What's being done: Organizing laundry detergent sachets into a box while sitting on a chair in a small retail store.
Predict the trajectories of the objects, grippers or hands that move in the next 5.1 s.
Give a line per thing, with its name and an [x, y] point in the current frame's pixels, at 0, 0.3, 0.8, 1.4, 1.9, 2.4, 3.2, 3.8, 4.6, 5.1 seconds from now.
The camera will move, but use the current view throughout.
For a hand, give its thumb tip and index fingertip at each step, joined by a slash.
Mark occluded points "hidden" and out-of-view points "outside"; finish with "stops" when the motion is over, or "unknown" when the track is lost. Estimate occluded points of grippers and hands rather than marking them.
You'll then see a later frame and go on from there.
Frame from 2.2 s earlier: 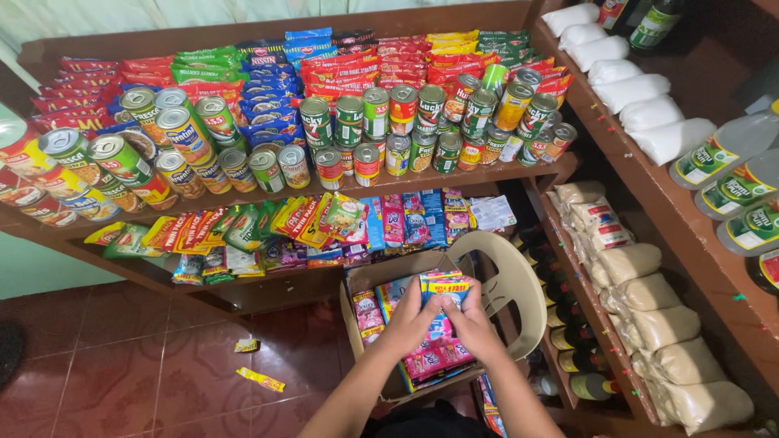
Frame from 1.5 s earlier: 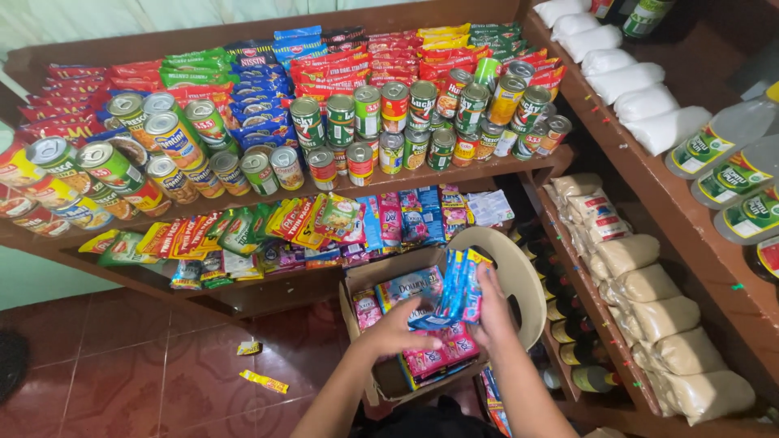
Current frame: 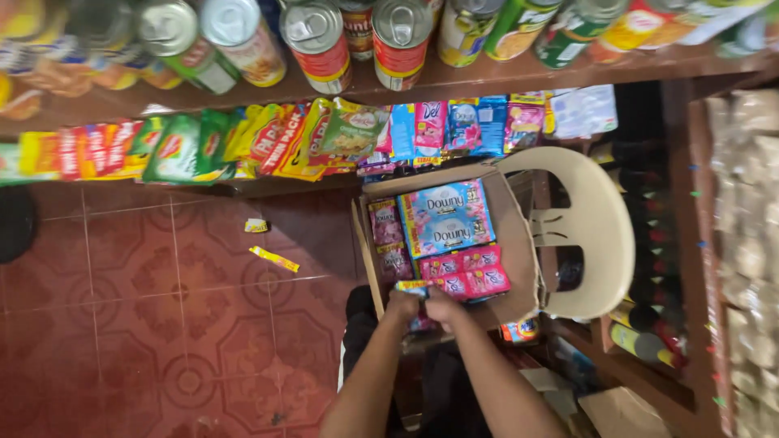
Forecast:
folded bundle of blue Downy sachets: [416, 302] [413, 294] [403, 293] [413, 275] [409, 280] [405, 284] [398, 289] [393, 293] stops
strip of blue Downy sachets: [463, 125] [463, 125] [463, 125] [463, 125] [463, 125] [463, 125] [463, 125] [463, 125] [463, 125] [439, 121]
left hand: [417, 297]/[414, 296] [413, 284]/[419, 288] [415, 284]/[413, 287] [417, 279]/[414, 281] [423, 279]/[415, 272] [420, 289]/[413, 293] [422, 280]/[418, 278] [425, 296]/[428, 304] [429, 204]/[430, 189] [435, 144]/[437, 136]
right hand: [415, 304]/[411, 298] [418, 288]/[422, 287] [415, 280]/[405, 279] [424, 275]/[412, 272] [420, 273]/[409, 267] [395, 312]/[384, 305] [435, 286]/[426, 279] [461, 306]/[452, 298] [442, 200]/[444, 188] [448, 135]/[453, 137]

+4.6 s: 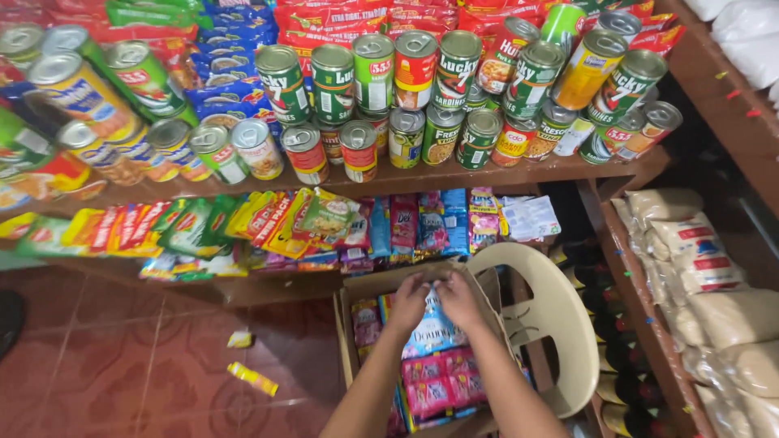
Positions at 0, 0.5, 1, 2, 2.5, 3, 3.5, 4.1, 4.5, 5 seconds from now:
strip of blue Downy sachets: [432, 229] [429, 219] [438, 239] outside outside outside outside outside outside [524, 370]
left hand: [425, 287]/[425, 274] [428, 237]/[430, 231] [434, 252]/[439, 251] outside outside outside outside outside outside [431, 428]/[436, 392]
right hand: [437, 284]/[438, 273] [439, 230]/[443, 232] [455, 235]/[451, 235] [517, 416]/[503, 418] outside/[635, 393] [685, 389]/[643, 309] [671, 271]/[629, 246] [635, 294]/[604, 244] [596, 325]/[587, 251] [612, 251]/[590, 232]

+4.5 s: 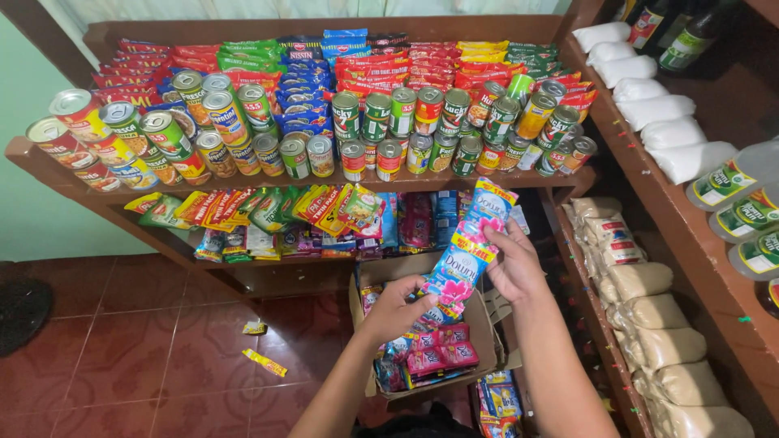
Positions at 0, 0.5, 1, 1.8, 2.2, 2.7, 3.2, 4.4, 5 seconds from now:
strip of blue Downy sachets: [467, 255] [467, 263] [432, 306] [437, 301] [436, 303] [441, 287] [444, 261] [424, 294] [412, 282]
left hand: [435, 298]/[438, 296] [424, 315]/[427, 299] [431, 304]/[427, 260] [432, 289]/[430, 278] [430, 284]/[427, 279] [433, 329]/[434, 302] [435, 298]/[435, 288] [391, 258]/[405, 258] [414, 266]/[408, 252]
right hand: [489, 230]/[489, 208] [508, 218]/[502, 212] [477, 285]/[470, 292] [451, 292]/[451, 287] [452, 288]/[451, 283] [466, 250]/[464, 248] [473, 202]/[471, 199] [483, 312]/[485, 311] [433, 326]/[444, 306]

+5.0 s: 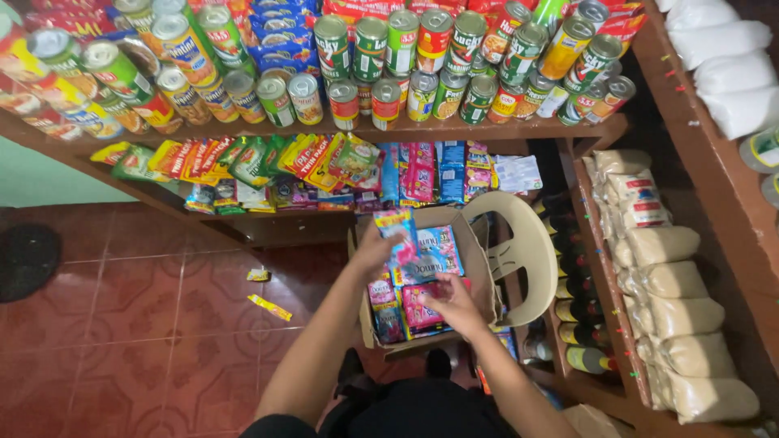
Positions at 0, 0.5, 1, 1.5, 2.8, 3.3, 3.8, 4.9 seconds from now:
strip of blue Downy sachets: [399, 247] [408, 251] [400, 259] [392, 261] [396, 261] [396, 257] [397, 266] [381, 259]
left hand: [402, 230]/[396, 213] [407, 208]/[397, 196] [400, 219]/[392, 205] [389, 225]/[382, 229] [394, 244]/[383, 225] [394, 243]/[387, 230] [390, 242]/[384, 231] [444, 246]/[437, 243]
right hand: [421, 295]/[434, 273] [416, 284]/[415, 278] [411, 299]/[415, 285] [404, 288]/[409, 279] [407, 291]/[411, 280] [400, 294]/[404, 287] [404, 301]/[403, 306] [452, 238]/[431, 233]

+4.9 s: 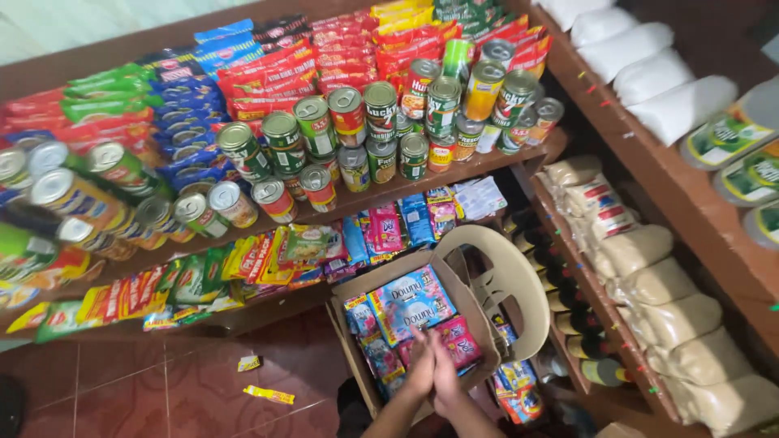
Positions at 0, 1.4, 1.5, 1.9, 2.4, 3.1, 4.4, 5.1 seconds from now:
strip of pink Del sachets: [383, 230] [383, 230] [383, 230] [383, 230] [383, 230] [384, 219] [415, 394] [416, 417]
left hand: [432, 337]/[424, 329] [381, 406]/[400, 370] [381, 408]/[399, 369] [418, 429]/[412, 401] [399, 333]/[395, 330] [396, 235]/[387, 230] [416, 368]/[413, 333] [391, 393]/[390, 357]
right hand: [437, 337]/[414, 330] [428, 388]/[403, 369] [419, 390]/[403, 361] [433, 367]/[440, 342] [419, 334]/[416, 328] [396, 236]/[399, 231] [437, 424]/[433, 381] [450, 412]/[451, 404]

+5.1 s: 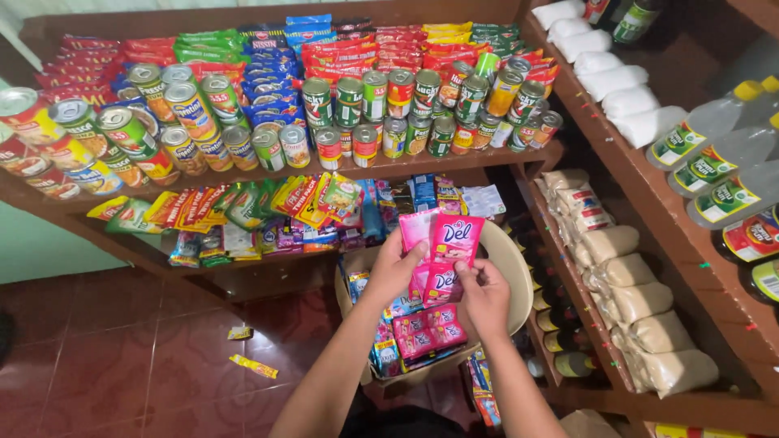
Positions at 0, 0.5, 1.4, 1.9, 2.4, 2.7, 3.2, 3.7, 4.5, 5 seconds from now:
strip of pink Del sachets: [441, 253] [442, 263] [465, 279] [464, 275] [445, 286] [443, 297] [428, 283] [409, 290] [373, 271] [382, 290]
left hand: [425, 243]/[425, 227] [410, 259]/[396, 240] [447, 310]/[451, 294] [432, 305]/[434, 278] [435, 273]/[432, 265] [445, 276]/[443, 271] [408, 302]/[407, 287] [407, 330]/[406, 317] [404, 317]/[400, 312] [404, 334]/[404, 332]
right hand: [458, 265]/[458, 264] [479, 255]/[473, 249] [493, 232]/[491, 229] [512, 252]/[509, 245] [464, 299]/[455, 297] [457, 301]/[428, 324] [438, 281]/[430, 276] [419, 292]/[418, 282] [393, 309]/[394, 305] [412, 341]/[412, 343]

